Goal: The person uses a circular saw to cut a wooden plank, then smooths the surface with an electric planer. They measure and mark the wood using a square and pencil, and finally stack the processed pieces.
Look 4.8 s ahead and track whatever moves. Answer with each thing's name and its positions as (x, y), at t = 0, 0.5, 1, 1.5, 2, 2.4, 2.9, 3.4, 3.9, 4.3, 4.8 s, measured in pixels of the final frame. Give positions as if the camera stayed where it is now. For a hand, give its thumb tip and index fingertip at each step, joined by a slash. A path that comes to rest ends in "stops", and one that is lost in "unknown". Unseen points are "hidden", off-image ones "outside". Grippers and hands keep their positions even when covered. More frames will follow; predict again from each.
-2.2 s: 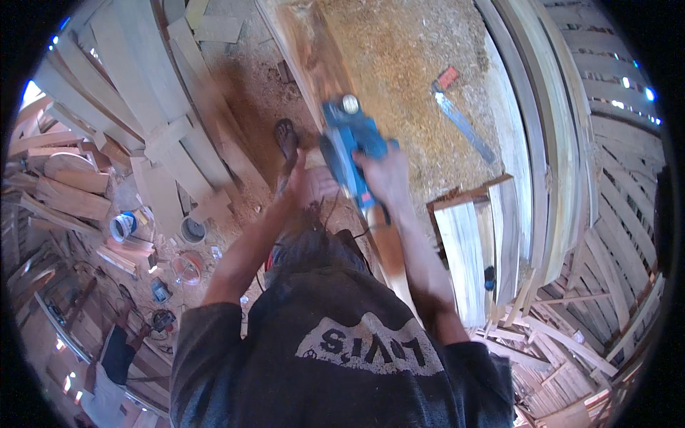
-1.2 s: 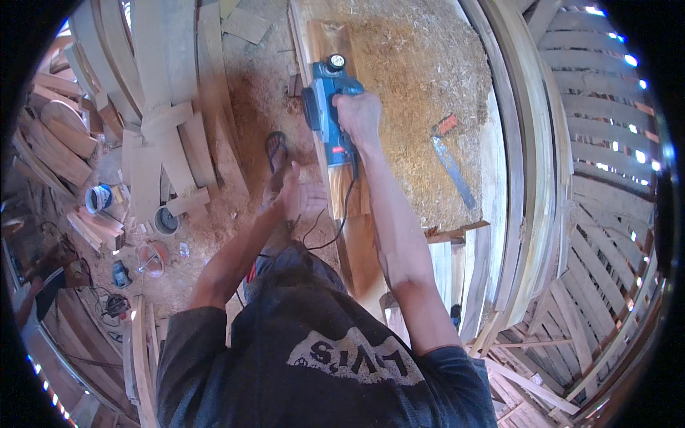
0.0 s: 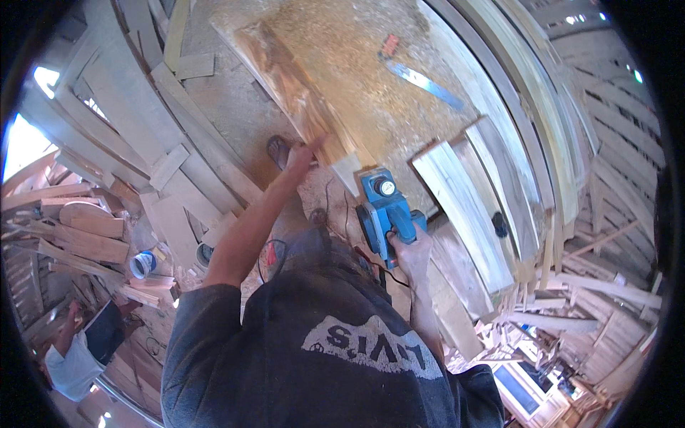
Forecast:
blue electric planer: (387, 216) (372, 194) (374, 192) (376, 192) (374, 206) (358, 189) (340, 154) (308, 106) (283, 60) (266, 39) (275, 42)
thick golden-brown curved plank: (296, 94) (279, 70) (271, 49) (266, 58) (285, 98) (295, 102) (289, 92) (288, 97) (303, 108) (298, 102) (308, 104)
left hand: (314, 134)/(321, 140) (255, 76)/(278, 70) (235, 55)/(263, 41) (226, 57)/(253, 44) (272, 109)/(298, 117) (274, 134)/(312, 143) (272, 138)/(315, 147) (274, 141)/(313, 148) (323, 158)/(321, 149) (324, 165)/(321, 152) (306, 156)/(317, 154)
right hand: (391, 233)/(396, 224) (377, 200)/(381, 194) (373, 198)/(377, 198) (369, 199)/(374, 197) (370, 214)/(376, 204) (356, 203)/(363, 192) (337, 163)/(346, 158) (308, 103)/(316, 108) (278, 50)/(283, 58) (260, 30)/(265, 34) (266, 36)/(273, 42)

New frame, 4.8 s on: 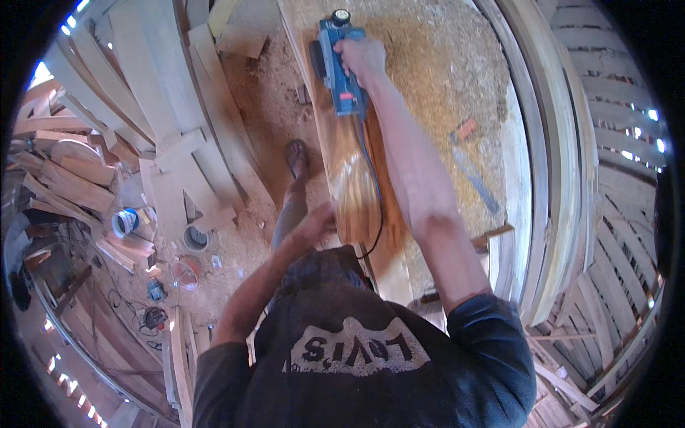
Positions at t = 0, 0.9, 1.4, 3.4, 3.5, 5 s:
blue electric planer: (340, 64) (352, 186) (330, 76) (319, 81) (317, 74) (380, 247)
thick golden-brown curved plank: (351, 150) (335, 122) (343, 149) (340, 145) (339, 140) (267, 132)
left hand: (335, 212)/(344, 204) (295, 178)/(342, 191) (346, 206)/(348, 195) (298, 178)/(343, 197) (297, 179)/(343, 198) (237, 201)/(240, 180)
right hand: (333, 52)/(337, 63) (354, 184)/(359, 193) (325, 60)/(330, 67) (317, 69)/(321, 75) (314, 62)/(319, 68) (380, 271)/(387, 261)

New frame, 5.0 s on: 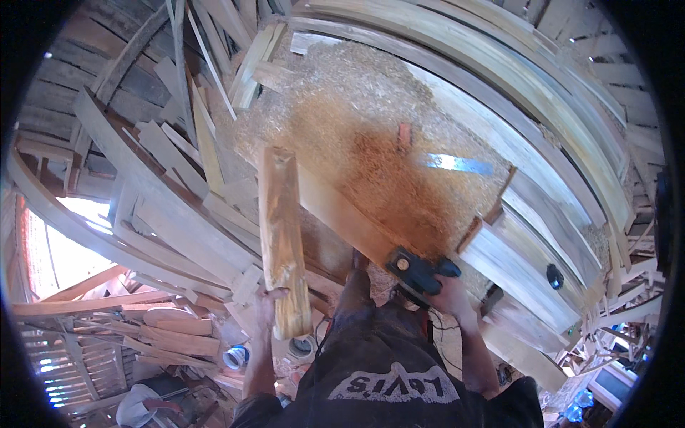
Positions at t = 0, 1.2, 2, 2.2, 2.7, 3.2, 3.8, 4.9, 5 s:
blue electric planer: (417, 275) (450, 423) (359, 403) (367, 396) (414, 399) (474, 371) (460, 397) (449, 396) (449, 396)
thick golden-brown curved plank: (283, 241) (538, 224) (541, 352) (539, 371) (539, 367) (545, 373) hidden (463, 349) (438, 342)
left hand: (285, 294)/(284, 280) (470, 261)/(484, 227) (514, 349)/(529, 338) (514, 362)/(538, 351) (547, 375)/(563, 367) (558, 361)/(576, 354) (551, 361)/(567, 354) (483, 391)/(498, 385) (458, 381)/(477, 375)
right hand: (427, 295)/(432, 282) (405, 394)/(407, 396) (332, 388)/(326, 388) (339, 380)/(334, 379) (393, 378)/(386, 382) (456, 358)/(450, 357) (436, 390)/(433, 391) (417, 423)/(416, 420) (423, 416)/(422, 413)

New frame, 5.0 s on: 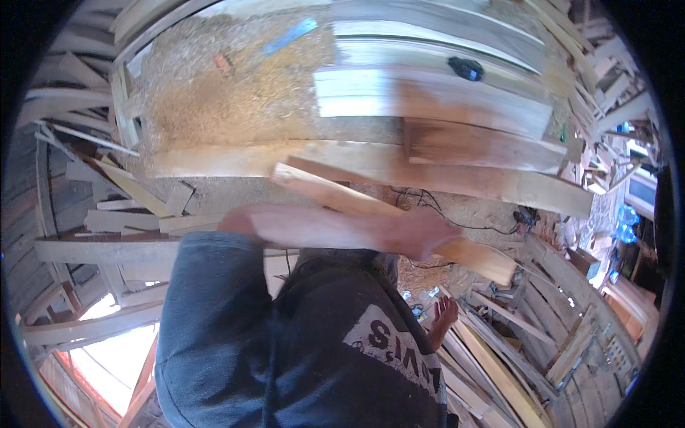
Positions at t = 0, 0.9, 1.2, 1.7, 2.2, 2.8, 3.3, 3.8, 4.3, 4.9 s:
thick golden-brown curved plank: (391, 216) (292, 170) (288, 183) (307, 172) (275, 163) stops
pinkish-grey curved plank: (484, 147) (484, 147) (484, 147) (484, 147) (484, 147) (481, 151) (475, 151) (475, 151) (475, 151) (495, 197)
pale white curved plank: (433, 98) (433, 98) (433, 98) (433, 98) (433, 98) (433, 98) (433, 98) (433, 98) (443, 109) (440, 71)
small black tape measure: (466, 68) (466, 68) (466, 68) (466, 68) (466, 68) (466, 68) (466, 68) (492, 66) (534, 153) (563, 216)
left hand: (432, 251)/(453, 235) (176, 158)/(179, 162) (205, 170)/(192, 166) (213, 164)/(198, 164) (210, 144)/(206, 160) (437, 140)/(410, 130) (306, 88)/(271, 101) (309, 72)/(325, 78) (310, 59)/(324, 74) (456, 185)/(421, 168)
right hand: (452, 300)/(452, 297) (390, 183)/(375, 192) (371, 194)/(368, 192) (389, 175)/(386, 175) (407, 196)/(397, 187) (558, 140)/(557, 150) (549, 115)/(553, 114) (493, 59)/(489, 56) (533, 128)/(537, 123) (568, 195)/(569, 203)

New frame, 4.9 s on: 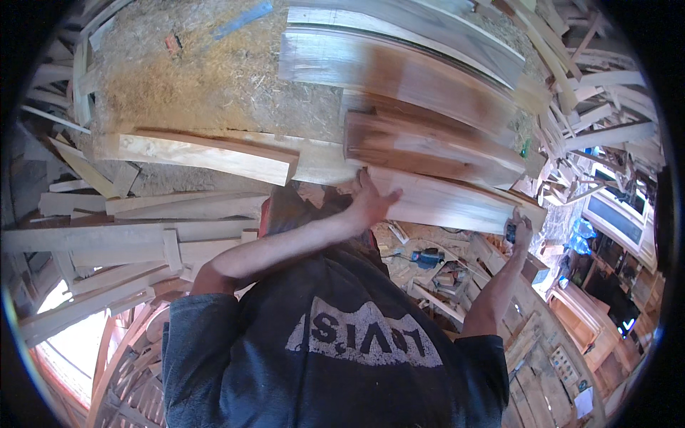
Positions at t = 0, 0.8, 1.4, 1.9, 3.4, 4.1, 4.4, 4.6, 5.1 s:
thick golden-brown curved plank: (209, 156) (177, 177) (66, 198) (169, 150) (208, 135) (205, 131) (199, 136) (203, 132) (211, 130)
pinkish-grey curved plank: (439, 203) (367, 184) (201, 151) (189, 164) stops
small black tape measure: (512, 230) (462, 225) (302, 189) (343, 214) (307, 162) (324, 161) (316, 162) (313, 169) (294, 181)
left hand: (395, 191)/(362, 169) (176, 206)/(187, 177) (55, 196)/(49, 172) (219, 167)/(236, 141) (152, 135)/(164, 111) (162, 104)/(174, 107) (153, 127)/(165, 114) (152, 131)/(160, 111) (142, 132)/(141, 127)
right hand: (519, 210)/(520, 217) (463, 196)/(466, 217) (301, 158)/(329, 179) (361, 177)/(370, 183) (305, 130)/(310, 139) (324, 126)/(321, 135) (318, 127)/(315, 139) (311, 132)/(313, 144) (297, 152)/(313, 155)

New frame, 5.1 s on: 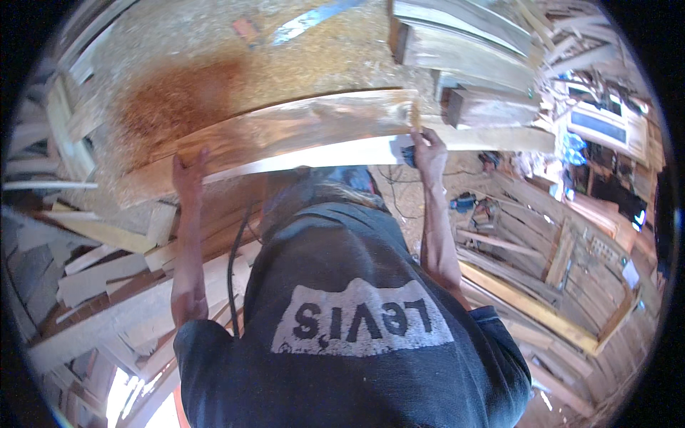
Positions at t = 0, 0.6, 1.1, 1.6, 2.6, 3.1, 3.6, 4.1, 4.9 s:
thick golden-brown curved plank: (300, 126) (303, 146) (311, 158) (314, 165) (303, 163) stops
pale white curved plank: (469, 56) (469, 56) (469, 56) (469, 56) (486, 62) (559, 59) (564, 68) (288, 103) (262, 151)
small black tape measure: (410, 155) (438, 172) (437, 185) (425, 193) (511, 98) (596, 137) (542, 121) (436, 127) (441, 117)
left hand: (203, 149)/(193, 146) (178, 151)/(185, 150) (183, 164)/(185, 162) (183, 170)/(184, 168) (409, 33)/(391, 45) (409, 35)/(413, 36) (443, 52)/(426, 46) (232, 99)/(260, 90) (161, 163)/(178, 139)
right hand: (413, 128)/(417, 130) (442, 141)/(442, 147) (448, 152)/(440, 154) (432, 161)/(433, 162) (514, 81)/(508, 81) (607, 113)/(607, 104) (535, 93)/(541, 77) (401, 122)/(412, 98) (408, 109)/(397, 85)

